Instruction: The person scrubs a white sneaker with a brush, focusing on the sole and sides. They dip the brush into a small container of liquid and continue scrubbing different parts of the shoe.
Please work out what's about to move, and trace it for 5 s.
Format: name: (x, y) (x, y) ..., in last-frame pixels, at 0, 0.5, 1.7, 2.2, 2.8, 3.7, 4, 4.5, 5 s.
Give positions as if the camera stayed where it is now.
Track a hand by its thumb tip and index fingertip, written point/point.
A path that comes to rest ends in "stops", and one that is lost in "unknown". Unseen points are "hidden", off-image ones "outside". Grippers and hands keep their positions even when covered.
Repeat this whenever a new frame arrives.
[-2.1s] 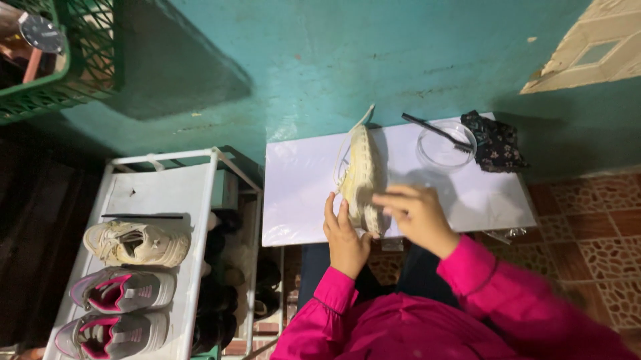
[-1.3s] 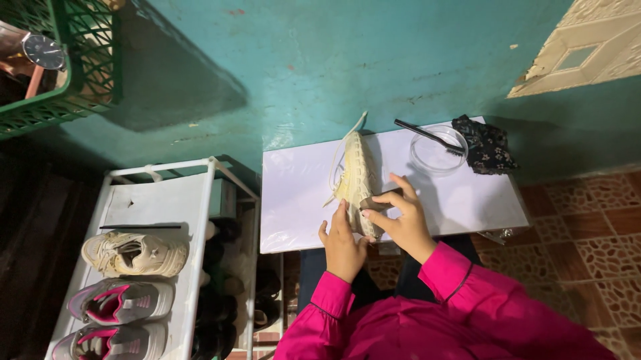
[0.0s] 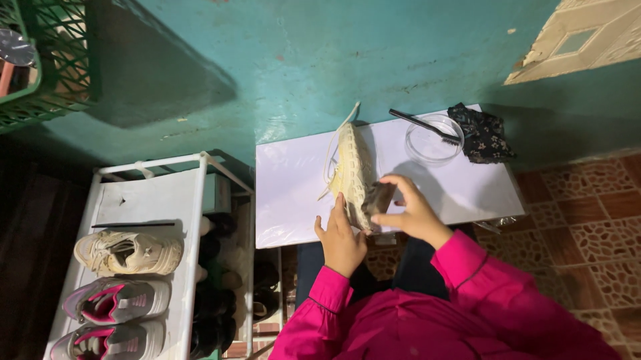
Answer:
brown block scrub brush: (378, 200) (377, 197) (387, 209) (386, 221) (387, 227) (385, 220) (388, 209) (387, 193) (387, 186)
left hand: (365, 234)/(338, 194) (366, 234)/(336, 195) (368, 233)/(338, 197) (367, 232)/(340, 196) (364, 233)/(347, 196) (364, 234)/(347, 197) (364, 236)/(349, 194) (355, 238)/(348, 192) (354, 241)/(350, 192)
right hand: (372, 221)/(380, 180) (373, 215)/(385, 175) (376, 225)/(390, 184) (379, 232)/(389, 199) (380, 246)/(387, 208) (385, 246)/(386, 200) (379, 230)/(388, 192) (374, 204)/(385, 174) (371, 196)/(382, 169)

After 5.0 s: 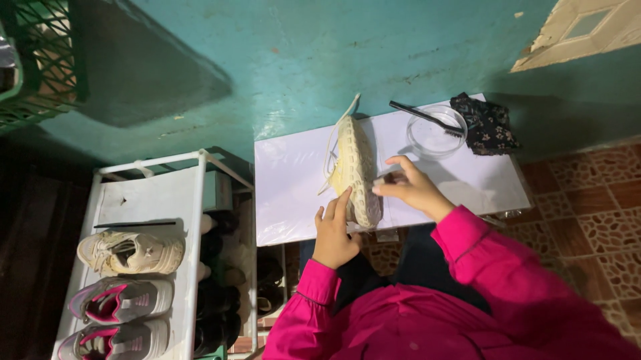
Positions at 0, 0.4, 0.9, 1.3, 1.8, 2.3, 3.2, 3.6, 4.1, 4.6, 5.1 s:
brown block scrub brush: (388, 180) (390, 196) (385, 183) (384, 170) (390, 193) (383, 181) (380, 186) (380, 184) (381, 186) (382, 196) (385, 195)
right hand: (371, 191)/(382, 163) (379, 216)/(388, 178) (375, 197)/(386, 169) (369, 185)/(384, 156) (376, 210)/(390, 178) (373, 196)/(384, 167) (375, 202)/(382, 168) (376, 196)/(384, 169) (378, 200)/(384, 170) (381, 216)/(385, 178) (384, 213)/(387, 178)

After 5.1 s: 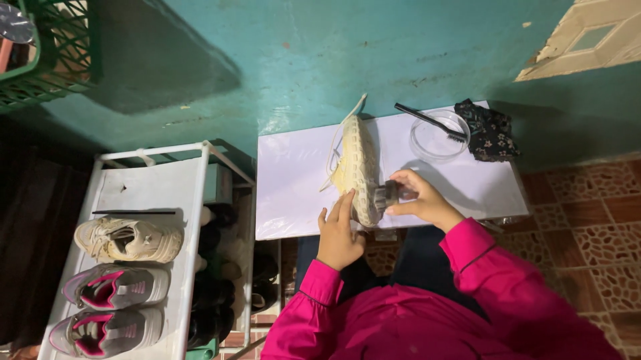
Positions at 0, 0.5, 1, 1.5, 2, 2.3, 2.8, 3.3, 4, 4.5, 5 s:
brown block scrub brush: (387, 195) (381, 173) (381, 169) (384, 165) (387, 177) (390, 177) (387, 182) (380, 179) (380, 172) stops
left hand: (357, 237)/(353, 189) (355, 236)/(350, 189) (367, 219)/(339, 183) stops
right hand: (384, 213)/(389, 178) (375, 186)/(386, 159) (371, 182)/(380, 156) (371, 173)/(383, 153) (376, 187)/(385, 163) (377, 186)/(386, 168) (373, 193)/(384, 170) (366, 190)/(377, 167) (366, 182)/(378, 158) (368, 168)/(380, 152) (371, 168)/(386, 153)

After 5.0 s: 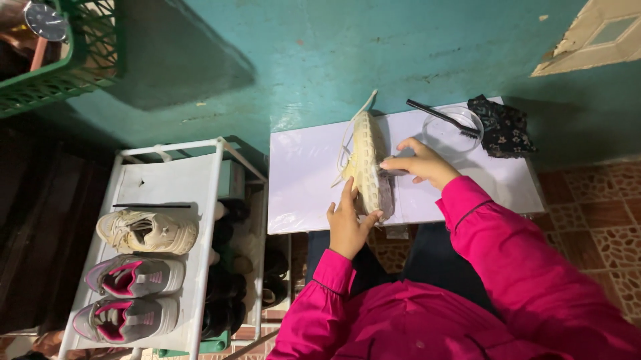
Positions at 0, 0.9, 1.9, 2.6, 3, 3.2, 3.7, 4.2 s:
brown block scrub brush: (393, 166) (394, 173) (398, 182) (397, 186) (393, 189) (399, 186) (397, 189) (397, 194)
right hand: (382, 165)/(397, 150) (382, 178)/(395, 157) (386, 186)/(401, 169) (383, 194)/(397, 172) (377, 202)/(389, 174) (384, 194)/(398, 174) (380, 199)/(394, 173) (379, 208)/(393, 177)

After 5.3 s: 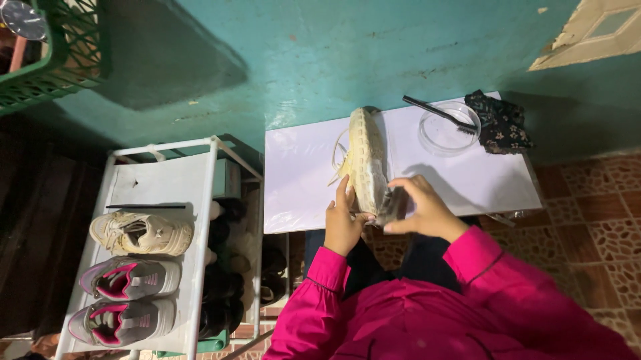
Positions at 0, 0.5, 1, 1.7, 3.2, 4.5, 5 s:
brown block scrub brush: (393, 205) (395, 207) (394, 209) (388, 196) (398, 187) (394, 194) (397, 205)
left hand: (376, 218)/(347, 177) (376, 217)/(347, 177) (376, 218)/(348, 178) (375, 217)/(349, 185) (376, 218)/(353, 180) (382, 222)/(338, 183) (348, 199)/(331, 176)
right hand: (387, 231)/(390, 182) (392, 237)/(393, 184) (393, 242)/(388, 185) (381, 229)/(384, 173) (392, 211)/(405, 164) (390, 213)/(401, 174) (393, 235)/(384, 196)

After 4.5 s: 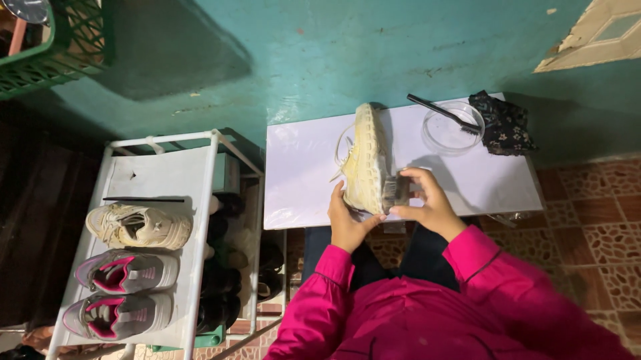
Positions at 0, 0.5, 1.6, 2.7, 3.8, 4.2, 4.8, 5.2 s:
brown block scrub brush: (397, 192) (401, 203) (381, 200) (385, 161) (389, 205) (414, 192) (429, 177) (415, 186)
left hand: (384, 220)/(340, 180) (350, 196)/(333, 173) (352, 195)/(336, 173) (362, 202)/(346, 174) stops
right hand: (393, 211)/(405, 172) (395, 233)/(388, 193) (372, 227)/(368, 190) (367, 177)/(382, 138) (381, 237)/(373, 197) (396, 217)/(417, 173) (413, 193)/(436, 161) (403, 204)/(421, 168)

